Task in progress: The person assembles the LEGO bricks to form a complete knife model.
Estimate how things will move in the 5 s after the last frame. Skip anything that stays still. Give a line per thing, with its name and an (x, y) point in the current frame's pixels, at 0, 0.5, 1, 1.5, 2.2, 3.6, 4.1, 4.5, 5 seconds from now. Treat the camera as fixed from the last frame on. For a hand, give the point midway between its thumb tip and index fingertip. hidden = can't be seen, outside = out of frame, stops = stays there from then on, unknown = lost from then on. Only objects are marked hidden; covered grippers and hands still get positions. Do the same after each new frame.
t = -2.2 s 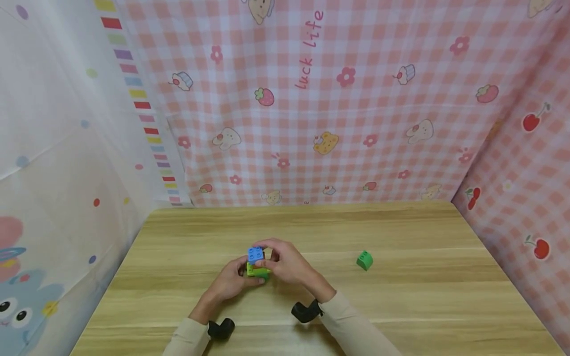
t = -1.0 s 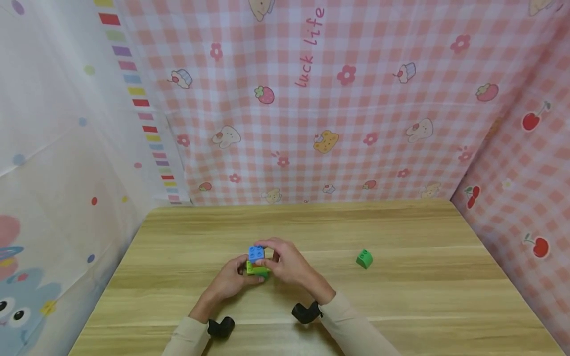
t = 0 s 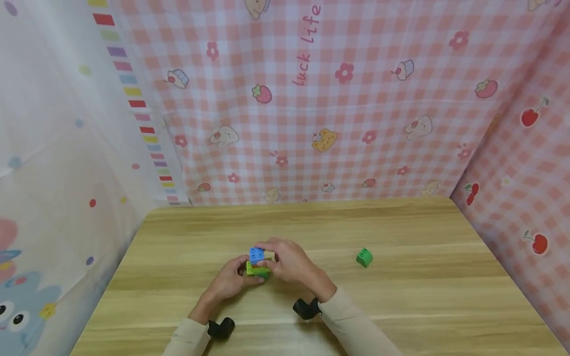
green curved LEGO brick: (364, 257) (364, 257) (364, 257) (364, 257) (364, 256) (350, 245) (324, 232) (298, 231) (270, 235)
right hand: (256, 253) (256, 252) (292, 236) (347, 235) (356, 248) (342, 239) (318, 226) (292, 225) (267, 230)

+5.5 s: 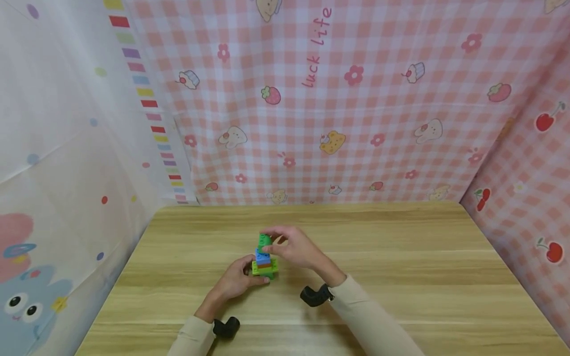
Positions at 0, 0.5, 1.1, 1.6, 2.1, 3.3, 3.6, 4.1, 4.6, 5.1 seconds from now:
green, lime and orange LEGO stack: (265, 270) (264, 270) (265, 270) (265, 270) (264, 270) (270, 264) (277, 265) (294, 268) (309, 271) (313, 270)
blue square LEGO brick: (263, 258) (263, 261) (262, 262) (261, 262) (260, 262) (272, 247) (278, 244) (293, 245) (308, 247) (311, 248)
green curved LEGO brick: (265, 243) (261, 248) (261, 249) (261, 249) (261, 250) (272, 236) (277, 232) (292, 234) (308, 237) (310, 239)
left hand: (268, 266) (268, 266) (268, 265) (268, 266) (268, 265) (268, 255) (271, 253) (290, 254) (305, 257) (309, 257)
right hand: (261, 239) (257, 245) (258, 247) (259, 247) (258, 248) (272, 237) (279, 236) (294, 239) (308, 242) (310, 243)

